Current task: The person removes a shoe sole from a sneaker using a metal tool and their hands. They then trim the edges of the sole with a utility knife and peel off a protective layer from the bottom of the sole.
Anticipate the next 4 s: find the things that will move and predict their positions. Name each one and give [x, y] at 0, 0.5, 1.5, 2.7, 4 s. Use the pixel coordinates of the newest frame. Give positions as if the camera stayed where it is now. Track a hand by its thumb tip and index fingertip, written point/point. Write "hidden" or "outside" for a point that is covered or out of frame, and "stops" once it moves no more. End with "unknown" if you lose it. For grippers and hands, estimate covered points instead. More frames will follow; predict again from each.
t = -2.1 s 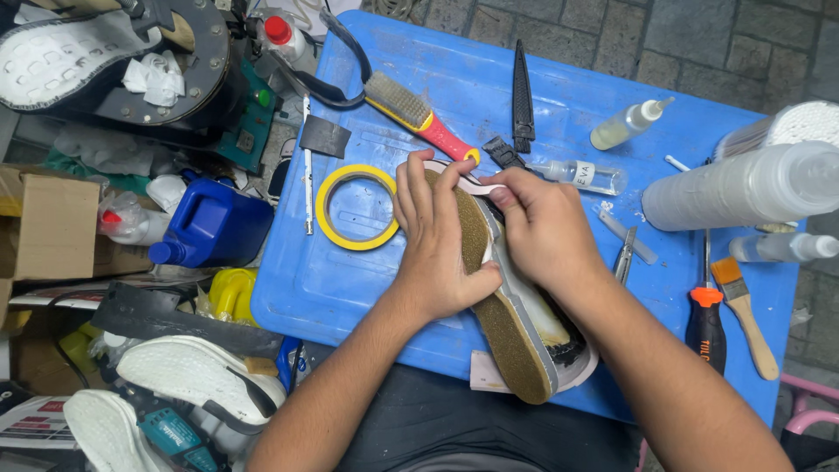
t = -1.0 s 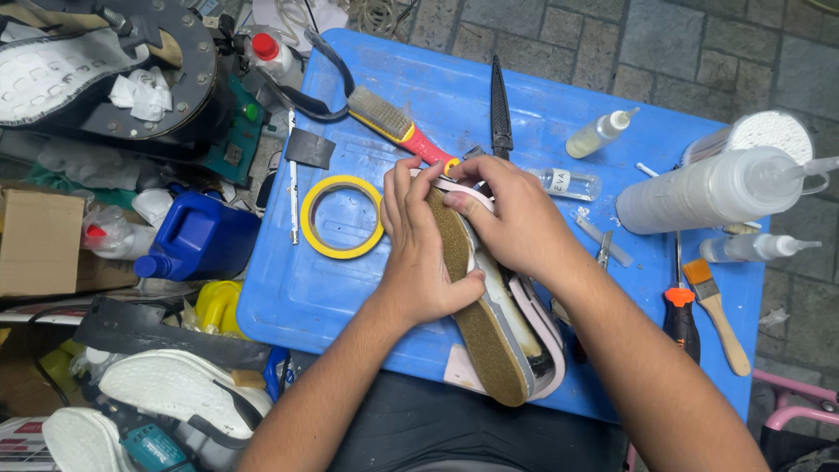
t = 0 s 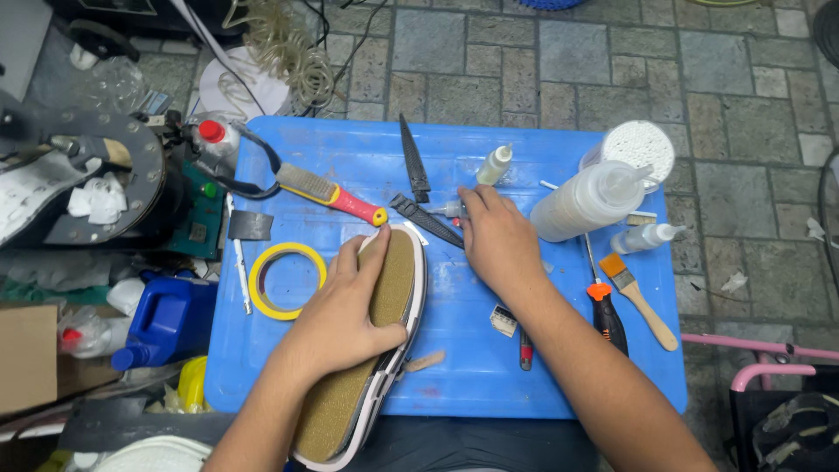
tan and grey layered insole: [364, 347] [370, 332] [389, 352] [398, 361] [380, 360]
pink-rimmed sneaker sole: [393, 354] [396, 345] [415, 364] [431, 368] [415, 360]
small clear dropper bottle: [459, 210] [499, 202] stops
left hand: [403, 331]/[386, 221] [407, 328]/[383, 222] [442, 341]/[345, 228] [431, 322]/[360, 243] [411, 323]/[345, 242]
right hand: [462, 221]/[461, 187] [486, 211]/[511, 189] [433, 291]/[428, 255] [434, 262]/[423, 252] [413, 245]/[404, 251]

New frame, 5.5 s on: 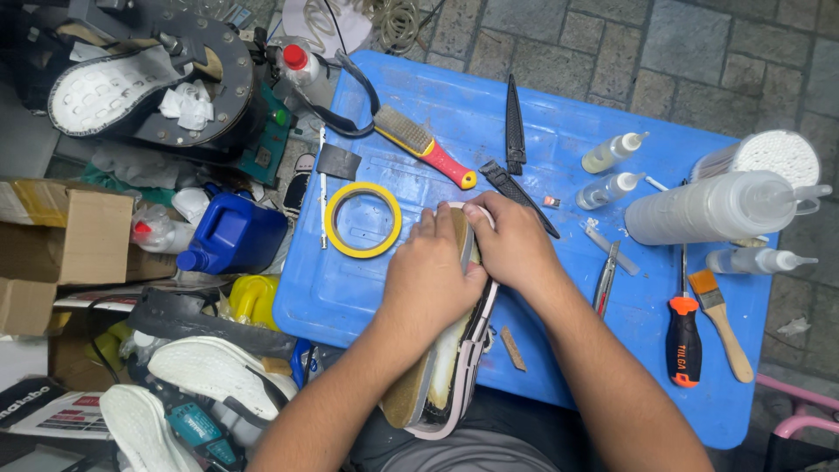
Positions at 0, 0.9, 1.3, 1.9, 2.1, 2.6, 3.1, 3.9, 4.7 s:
tan and grey layered insole: [426, 328] [393, 318] [387, 317] [384, 306] [387, 301] [393, 299] [397, 255] [399, 292] [391, 262]
pink-rimmed sneaker sole: [461, 328] [450, 325] [446, 324] [464, 325] [475, 329] [467, 318] [455, 285] [478, 273] [467, 266]
left hand: [475, 266]/[437, 200] [419, 255]/[426, 203] [437, 243]/[430, 199] [399, 244]/[392, 203] [389, 244]/[382, 201] [414, 238]/[414, 208] [410, 263]/[402, 242] [400, 272]/[413, 245] [402, 249]/[391, 231]
right hand: [470, 204]/[471, 205] [461, 221]/[463, 206] [447, 242]/[452, 210] [485, 222]/[478, 209] [501, 225]/[493, 209] [491, 211]/[484, 203] [445, 293]/[481, 216] [478, 253]/[466, 208] [454, 259]/[485, 167]

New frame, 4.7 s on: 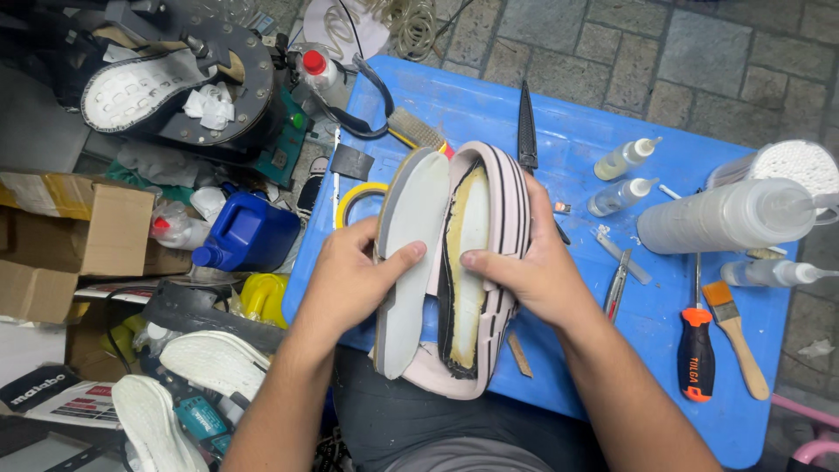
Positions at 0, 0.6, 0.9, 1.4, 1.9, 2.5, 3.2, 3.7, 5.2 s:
tan and grey layered insole: [408, 262] [469, 220] [466, 252] [491, 283] [473, 272] [430, 266] [264, 296] [208, 368] [380, 254]
pink-rimmed sneaker sole: [482, 269] [517, 269] [510, 307] [459, 328] [420, 296] [472, 356] [382, 375] [562, 322] [443, 273]
left hand: [419, 250]/[409, 233] [484, 242]/[514, 180] [501, 280]/[540, 230] [631, 379]/[599, 325] [572, 377]/[530, 348] [316, 257]/[386, 289] [67, 295]/[149, 331] [56, 393]/[104, 387] [220, 168]/[304, 181]
right hand: [470, 261]/[503, 174] [568, 165]/[533, 193] [565, 224]/[505, 246] [590, 357]/[525, 294] [518, 356]/[495, 333] [504, 357]/[480, 328] [428, 388]/[404, 361] [616, 321]/[600, 293] [458, 339]/[460, 274]

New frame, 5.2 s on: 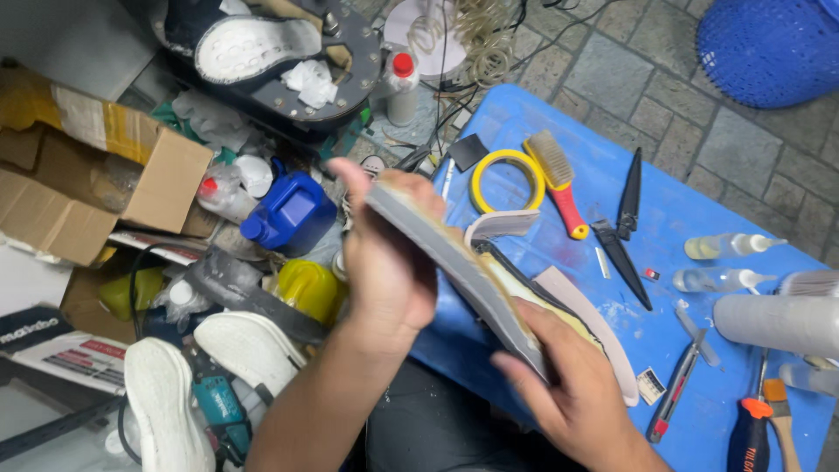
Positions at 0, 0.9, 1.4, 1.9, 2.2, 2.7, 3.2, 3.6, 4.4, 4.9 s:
tan and grey layered insole: [456, 275] [606, 361] [570, 339] [615, 298] [600, 321] [634, 328] [656, 344] [640, 337] [620, 366] [624, 350]
pink-rimmed sneaker sole: [544, 315] [544, 315] [544, 315] [544, 315] [544, 315] [526, 348] [247, 345] [178, 335] [266, 364] [266, 364]
curved black rubber strip: hidden [391, 156] [392, 145] [535, 191] [575, 267] [686, 290] stops
left hand: [331, 165]/[404, 193] [379, 195]/[384, 185] [366, 176]/[377, 173] [464, 249]/[482, 232] [508, 280]/[518, 254] [485, 361]/[526, 340] [229, 377]/[218, 315] [188, 360]/[155, 340] [618, 421]/[691, 357] [684, 367]/[679, 287]
right hand: [504, 369]/[520, 308] [579, 409]/[589, 379] [573, 394]/[585, 362] [619, 370]/[628, 330] [613, 384]/[608, 348] [632, 397]/[633, 357] [661, 428]/[657, 377] [639, 418]/[640, 351] [683, 359]/[610, 331] [659, 378]/[625, 320]

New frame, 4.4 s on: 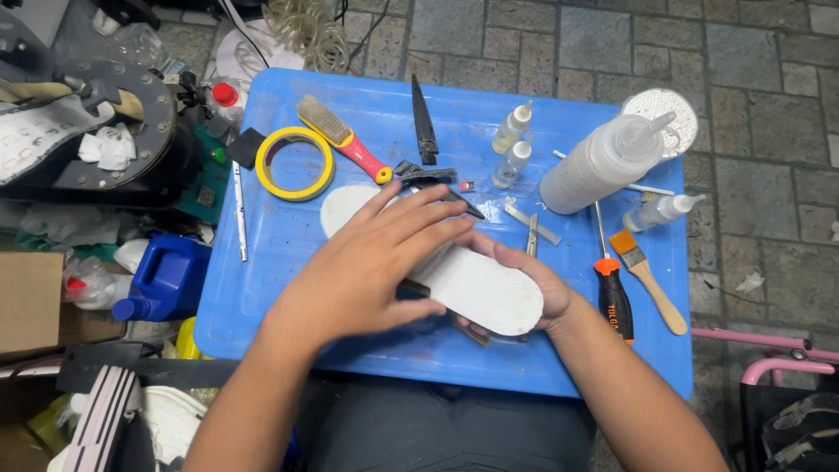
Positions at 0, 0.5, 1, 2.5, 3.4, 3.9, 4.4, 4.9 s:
tan and grey layered insole: [439, 266] [450, 252] [454, 263] [451, 291] [451, 295] [453, 301] [457, 291] [456, 306]
left hand: [436, 315]/[463, 228] [483, 242]/[473, 174] [474, 247]/[466, 180] [454, 273]/[486, 209] [493, 279]/[475, 238] [465, 276]/[491, 237] [478, 260]/[466, 240] [495, 265]/[453, 245]
right hand: [505, 238]/[447, 242] [494, 265]/[468, 227] [475, 267]/[471, 227] [468, 292]/[455, 287] [468, 302]/[463, 281] [473, 286]/[466, 284] [477, 280]/[473, 272] [472, 288]/[474, 287]

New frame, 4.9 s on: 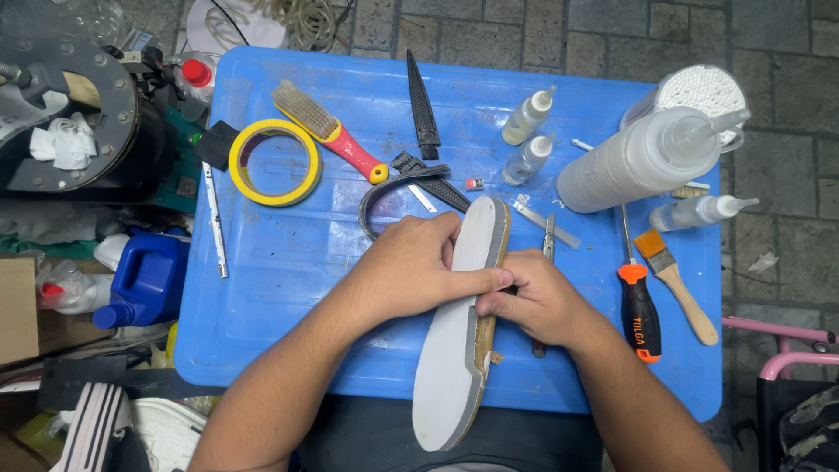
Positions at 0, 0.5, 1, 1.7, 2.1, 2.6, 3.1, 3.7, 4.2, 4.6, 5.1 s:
tan and grey layered insole: [461, 325] [471, 334] [465, 290] [498, 219] [519, 210] [532, 187] [519, 198] [521, 193] [492, 174] [506, 198] [522, 155]
left hand: [504, 286]/[457, 257] [483, 291]/[471, 274] [492, 251]/[473, 225] [514, 299]/[489, 190] [491, 266]/[514, 181] [519, 289]/[489, 159] [504, 287]/[489, 160] [486, 279]/[495, 171] [499, 251]/[465, 148] [485, 270]/[501, 173] [513, 326]/[460, 140]
right hand: [479, 304]/[481, 299] [487, 299]/[487, 304] [487, 267]/[478, 290] [508, 250]/[497, 292] [517, 251]/[490, 263] [517, 240]/[493, 252] [509, 248]/[476, 271] [509, 257]/[476, 272] [488, 281]/[475, 283] [504, 290]/[495, 305] [506, 281]/[479, 276]

